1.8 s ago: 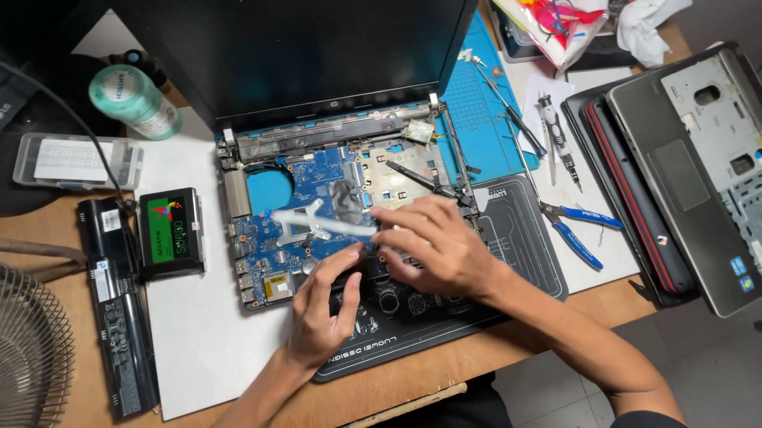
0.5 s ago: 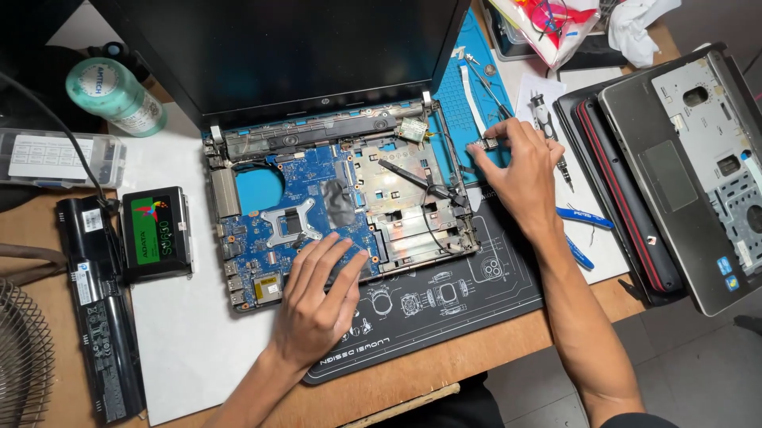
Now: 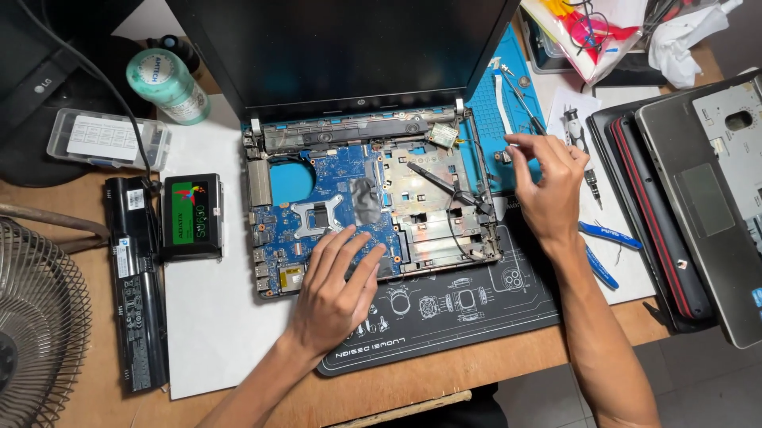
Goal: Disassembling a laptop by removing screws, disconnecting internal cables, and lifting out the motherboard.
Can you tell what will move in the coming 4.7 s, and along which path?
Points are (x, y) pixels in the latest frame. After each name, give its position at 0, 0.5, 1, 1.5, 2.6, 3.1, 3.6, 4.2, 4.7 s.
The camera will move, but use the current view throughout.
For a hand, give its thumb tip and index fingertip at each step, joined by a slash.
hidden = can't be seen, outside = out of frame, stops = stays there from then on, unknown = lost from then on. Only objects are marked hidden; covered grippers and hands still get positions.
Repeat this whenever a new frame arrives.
left hand: (374, 269)/(380, 245) (375, 269)/(384, 253) (378, 273)/(385, 258) (383, 280)/(391, 265) (387, 281)/(391, 260) (387, 281)/(391, 260) (382, 280)/(389, 266) (386, 285)/(394, 261) (404, 287)/(411, 246)
right hand: (509, 149)/(505, 142) (488, 156)/(497, 169) (467, 177)/(465, 172) (467, 176)/(463, 172) (468, 178)/(464, 173) (469, 179)/(465, 173) (482, 162)/(478, 158) (608, 116)/(604, 144) (501, 162)/(499, 149)

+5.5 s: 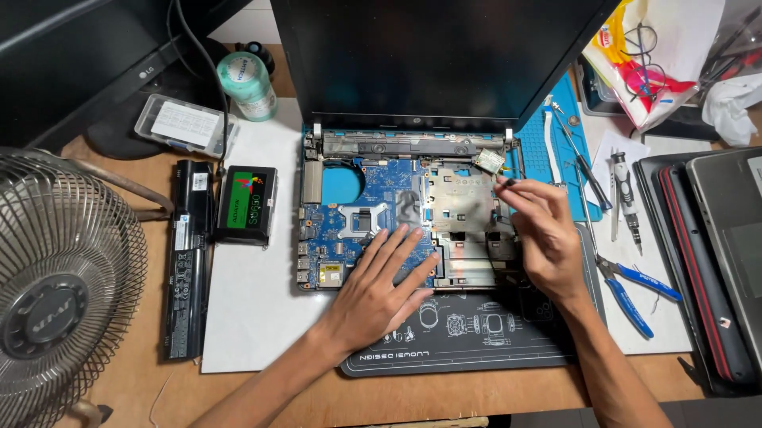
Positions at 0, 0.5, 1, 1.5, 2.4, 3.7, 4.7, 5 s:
black tweezers: (505, 190) (488, 210) (443, 171) (421, 194) (410, 197) stops
black display cable: (342, 162) hidden hidden hidden hidden hidden hidden (370, 159)
left hand: (431, 293)/(439, 258) (376, 199)/(382, 186) (358, 165)/(358, 169) (356, 165)/(359, 168) (354, 160)/(357, 164) stops
right hand: (514, 213)/(498, 193) (495, 206)/(459, 165) (399, 166)/(385, 158) (398, 186)/(398, 176) (391, 192)/(388, 188) (390, 198)/(389, 192) (393, 196)/(390, 195) (390, 188)/(385, 186)

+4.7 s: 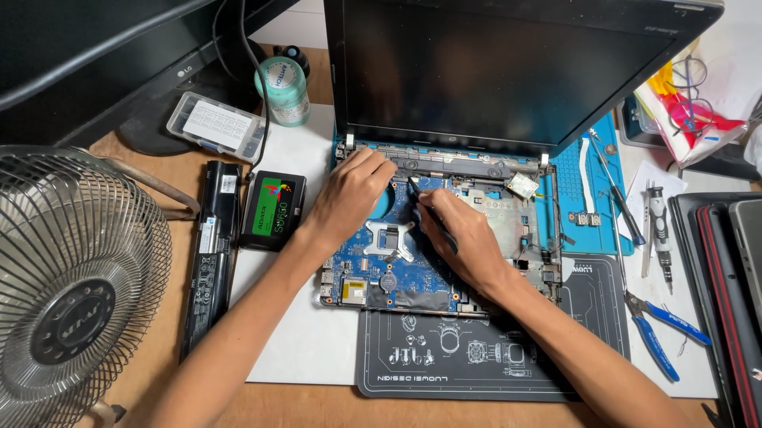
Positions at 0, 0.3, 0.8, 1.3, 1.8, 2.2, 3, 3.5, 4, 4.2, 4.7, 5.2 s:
black tweezers: (433, 215) (435, 212) (447, 215) (440, 213) (448, 203) (458, 192) (456, 210) (453, 210) (444, 213) (442, 213) (444, 215) (452, 211)
left hand: (388, 171)/(388, 176) (384, 171)/(389, 173) (395, 170)/(395, 174) (386, 171)/(387, 174) (385, 171)/(389, 172) (389, 171)/(393, 174) (394, 172)/(400, 158) (401, 175)/(407, 150) (402, 175)/(406, 152) (402, 176)/(407, 154) (404, 171)/(409, 155) (409, 175)/(406, 157)
right hand: (424, 214)/(422, 213) (423, 206)/(418, 205) (431, 204)/(432, 206) (425, 206)/(424, 205) (433, 195)/(433, 190) (433, 187)/(434, 177) (439, 200)/(443, 197) (439, 203)/(440, 201) (429, 208)/(428, 206) (429, 211)/(427, 209) (428, 207)/(429, 206) (434, 201)/(437, 199)

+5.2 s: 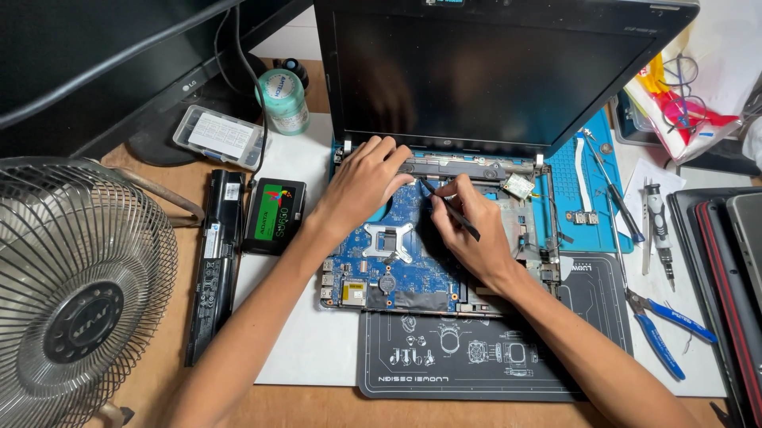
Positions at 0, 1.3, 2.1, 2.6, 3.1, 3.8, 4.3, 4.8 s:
black tweezers: (450, 209) (445, 201) (454, 201) (457, 199) (425, 180) (430, 179) (440, 177) (441, 179)
black display cable: hidden (404, 171) (359, 142) (384, 164) (390, 167) (379, 170) stops
left hand: (408, 175)/(405, 158) (406, 170)/(406, 162) (360, 138)/(374, 131) (384, 134)/(379, 145) (378, 176)/(373, 186) (345, 230)/(345, 231) (358, 245)/(358, 239) (361, 247)/(360, 237)
right hand: (433, 199)/(436, 197) (430, 198)/(431, 190) (440, 194)/(442, 188) (449, 191)/(440, 179) (449, 194)/(434, 184) (438, 204)/(431, 198) (433, 208)/(424, 202) (428, 210)/(421, 203)

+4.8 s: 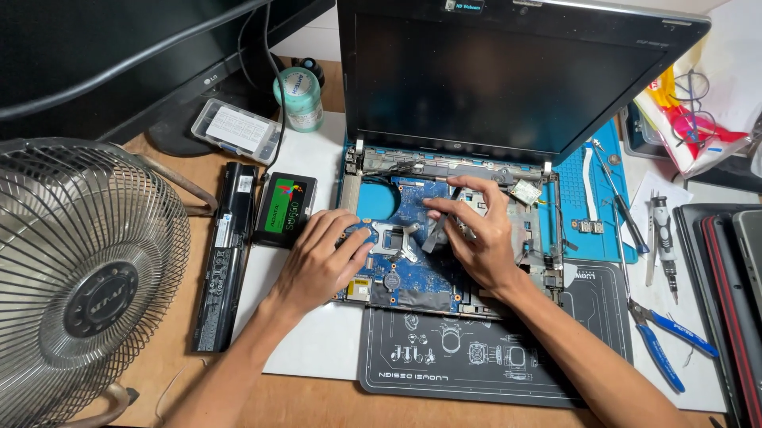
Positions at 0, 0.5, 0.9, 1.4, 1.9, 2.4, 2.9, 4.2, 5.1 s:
black tweezers: (450, 181) (454, 202) (443, 180) (444, 183) (456, 209) (445, 198) (604, 174) (598, 217) (598, 217)
left hand: (368, 244)/(368, 235) (368, 244)/(369, 236) (368, 246)/(368, 237) (367, 244)/(367, 235) (370, 246)/(371, 228) (374, 250)/(371, 230) (382, 259)/(379, 237) (380, 255)/(377, 234) (377, 255)/(374, 232)
right hand: (436, 211)/(429, 204) (435, 216)/(428, 205) (432, 220)/(427, 205) (435, 218)/(429, 210) (433, 220)/(422, 212) (449, 205)/(441, 197) (594, 200)/(613, 175) (528, 232)/(522, 229) (441, 224)/(466, 229)

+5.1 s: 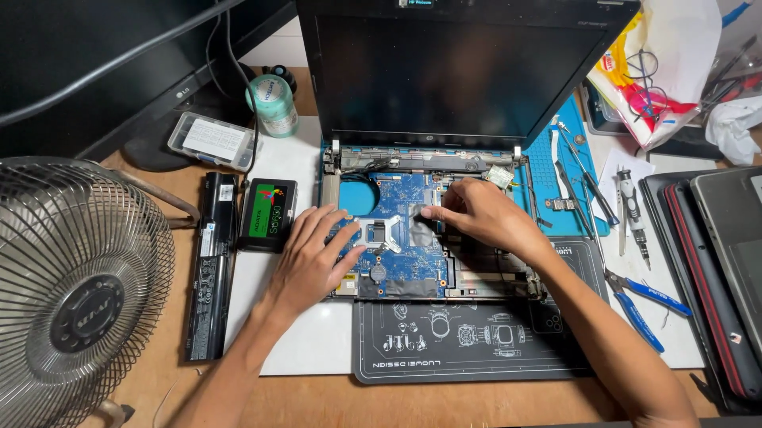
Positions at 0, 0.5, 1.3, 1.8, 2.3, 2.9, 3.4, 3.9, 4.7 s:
left hand: (363, 249)/(358, 228) (362, 249)/(360, 227) (362, 252)/(359, 227) (363, 251)/(360, 227) (336, 226)/(343, 215) (314, 229)/(329, 207) (312, 230)/(329, 206) (310, 233)/(314, 200) (317, 233)/(318, 232)
right hand: (421, 213)/(447, 217) (430, 203)/(450, 215) (432, 221)/(441, 213) (435, 233)/(438, 218) (438, 203)/(441, 212) (435, 202)/(441, 210) (435, 199)/(441, 209) (434, 210)/(443, 210) (435, 208)/(441, 210)

